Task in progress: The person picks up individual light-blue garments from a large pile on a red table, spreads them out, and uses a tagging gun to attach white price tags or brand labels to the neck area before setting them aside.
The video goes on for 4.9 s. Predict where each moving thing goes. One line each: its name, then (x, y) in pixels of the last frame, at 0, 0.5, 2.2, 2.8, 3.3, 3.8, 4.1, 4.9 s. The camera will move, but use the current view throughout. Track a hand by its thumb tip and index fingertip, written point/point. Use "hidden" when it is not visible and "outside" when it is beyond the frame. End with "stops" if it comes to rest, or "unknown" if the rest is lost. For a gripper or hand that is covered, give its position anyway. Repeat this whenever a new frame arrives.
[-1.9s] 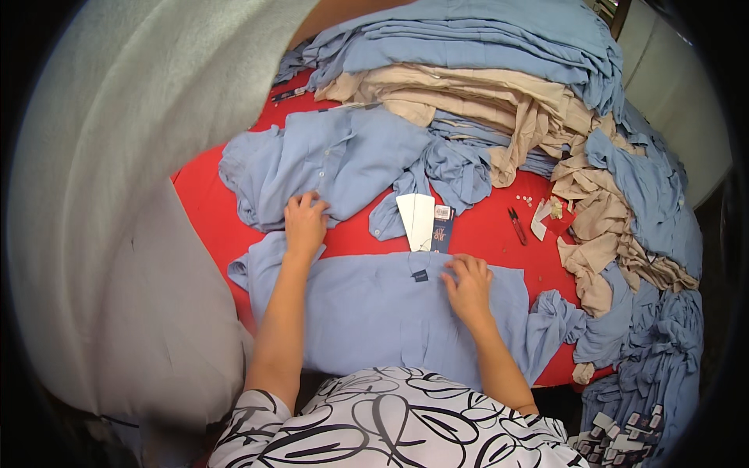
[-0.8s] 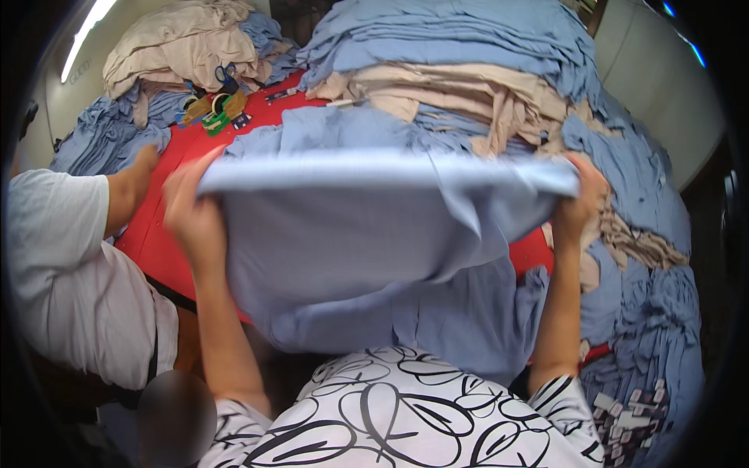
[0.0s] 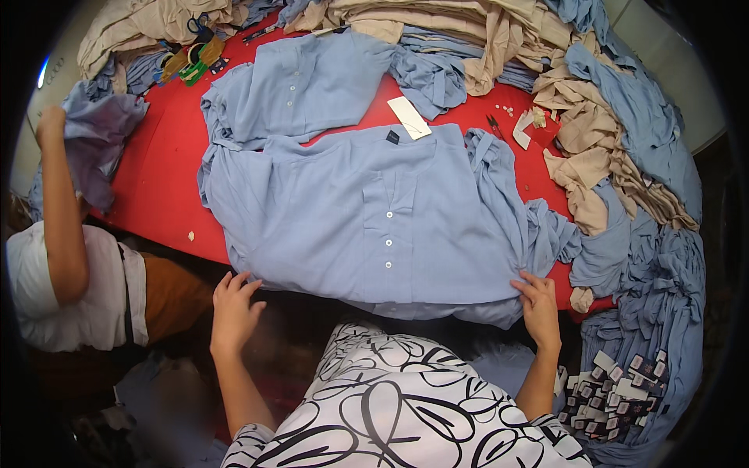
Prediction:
light-blue buttoned blouse: (374, 216) (376, 212) (368, 197) stops
left hand: (259, 298)/(261, 279) (374, 192)/(374, 175) (382, 214)/(385, 190) (384, 213)/(386, 191) (385, 214)/(386, 192) (347, 152)/(340, 141) (341, 137)/(335, 136) (372, 175)/(368, 166)
right hand: (527, 293)/(518, 280) (413, 182)/(410, 172) (396, 203)/(389, 186) (401, 203)/(391, 185) (399, 198)/(389, 175) (385, 178)/(387, 169) (427, 150)/(430, 142) (391, 171)/(398, 168)

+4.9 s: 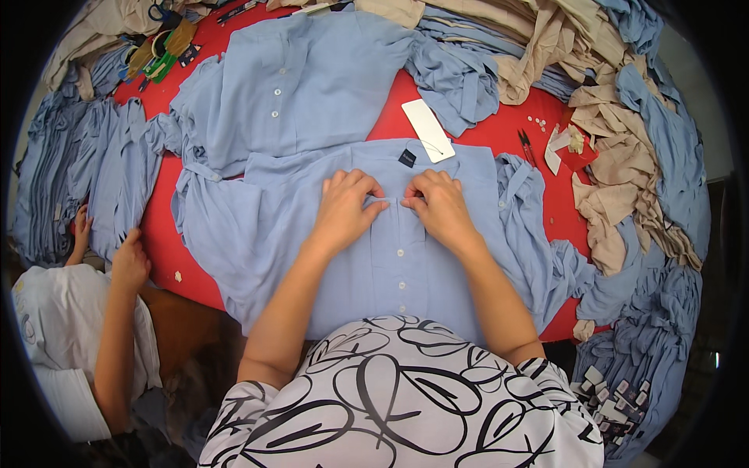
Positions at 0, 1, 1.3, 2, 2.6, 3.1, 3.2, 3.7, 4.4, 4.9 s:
light-blue buttoned blouse: (383, 238) (386, 236) (391, 237) (383, 245) (385, 316) hidden hidden hidden hidden hidden
left hand: (382, 206)/(377, 195) (397, 247)/(405, 228) (377, 249)/(385, 228) (252, 333)/(245, 330) (118, 306)/(124, 284) unknown
right hand: (405, 201)/(413, 198) (420, 230)/(414, 210) (439, 233)/(434, 208) (530, 328)/(546, 332) (644, 306)/(652, 281) unknown

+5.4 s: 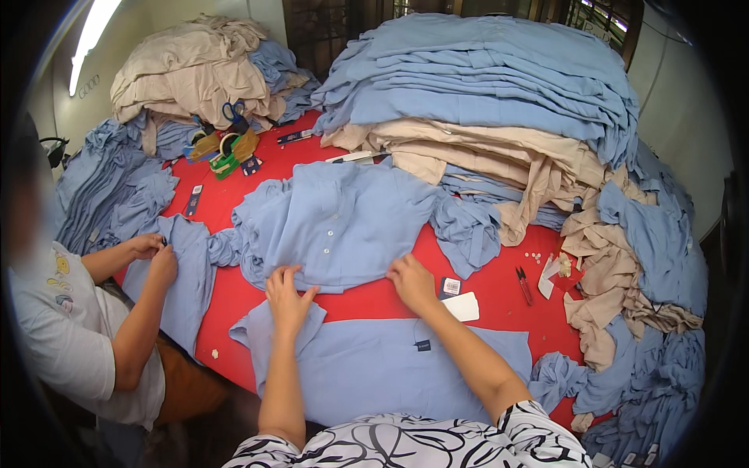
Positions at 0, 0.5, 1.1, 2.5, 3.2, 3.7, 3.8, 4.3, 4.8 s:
light-blue buttoned blouse: (339, 225) (360, 198) (405, 252) (402, 329) stops
left hand: (316, 287)/(302, 269) (240, 209)/(242, 184) (194, 263)/(203, 241) (412, 342)/(411, 318) (417, 332)/(417, 304) (417, 333)/(413, 301) (417, 334)/(411, 302) (415, 335)/(413, 314) (414, 355)/(417, 332)
right hand: (392, 273)/(397, 270) (466, 171)/(465, 156) (620, 289)/(615, 273) (426, 280)/(428, 278) (426, 285)/(429, 283) (430, 311)/(423, 292) (428, 313)/(420, 291) (436, 298)/(422, 281) (426, 294)/(416, 282)

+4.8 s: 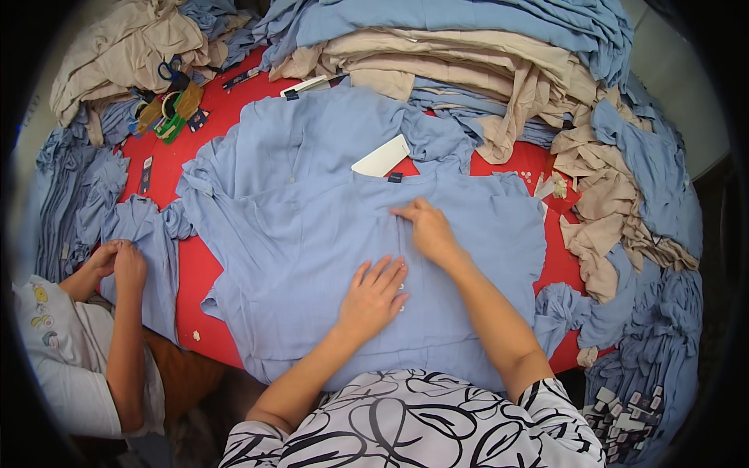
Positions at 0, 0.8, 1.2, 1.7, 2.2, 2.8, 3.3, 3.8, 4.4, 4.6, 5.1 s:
left hand: (404, 296)/(404, 269) (408, 308)/(410, 277) (373, 307)/(364, 274) (267, 347)/(252, 347) (218, 335)/(210, 342) (310, 297)/(303, 282) (382, 233)/(378, 221) (382, 232)/(380, 220) (394, 281)/(392, 244) (406, 291)/(400, 253) (404, 292)/(396, 242)
right hand: (407, 224)/(394, 211) (386, 215)/(393, 210) (461, 227)/(468, 211) (520, 322)/(533, 324) (575, 272)/(573, 273) (484, 264)/(485, 258) (408, 226)/(411, 222) (402, 221)/(405, 219) (415, 214)/(410, 210) (416, 235)/(408, 222) (411, 248)/(396, 227)

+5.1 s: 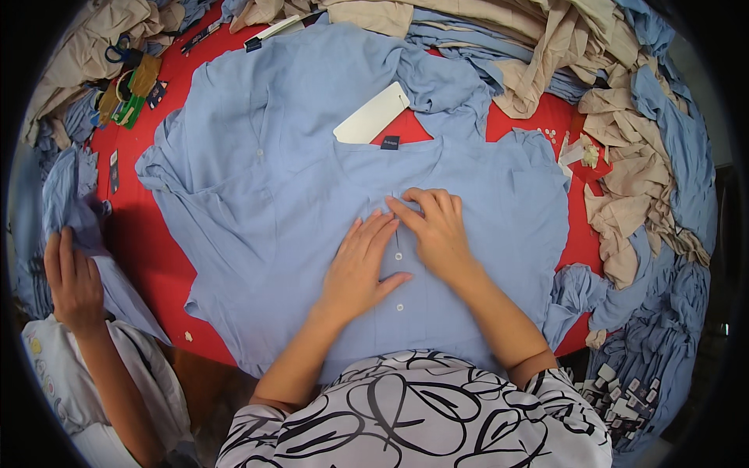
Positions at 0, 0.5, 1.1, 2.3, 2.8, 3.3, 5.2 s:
light-blue buttoned blouse: (287, 111) (287, 111) (287, 111) (287, 111) (287, 111) (262, 129) (405, 311)
left hand: (407, 279)/(395, 222) (394, 283)/(380, 230) (251, 353)/(238, 355) unknown
right hand: (414, 226)/(395, 202) (428, 217)/(408, 197) (541, 305)/(554, 309) unknown

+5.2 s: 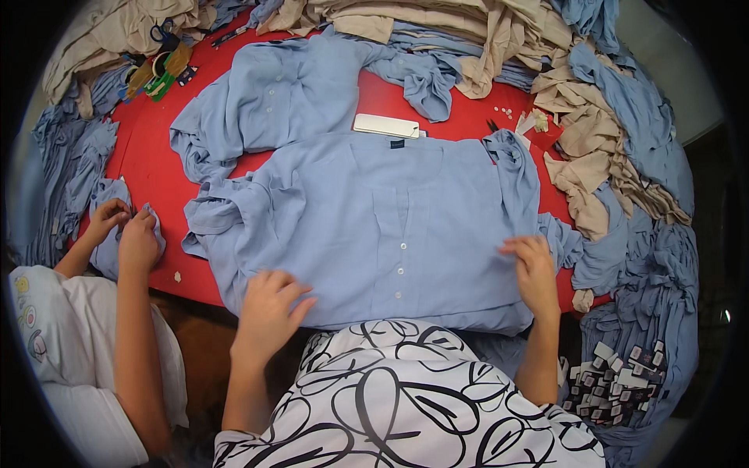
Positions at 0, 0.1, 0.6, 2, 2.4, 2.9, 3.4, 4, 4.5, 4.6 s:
light-blue buttoned blouse: (384, 232) (384, 232) (381, 224) (388, 216) stops
left hand: (309, 306)/(308, 291) (373, 277)/(370, 256) (394, 268)/(390, 226) (397, 260)/(392, 201) (397, 260)/(389, 195) (397, 261)/(390, 194) unknown
right hand: (518, 260)/(502, 250) (448, 216)/(436, 209) (413, 179)/(415, 174) (411, 231)/(411, 206) (409, 187)/(409, 181) (408, 187)/(412, 184) (451, 149)/(457, 139) (555, 116)/(557, 123) (555, 133)/(559, 130) (566, 139)/(571, 133)

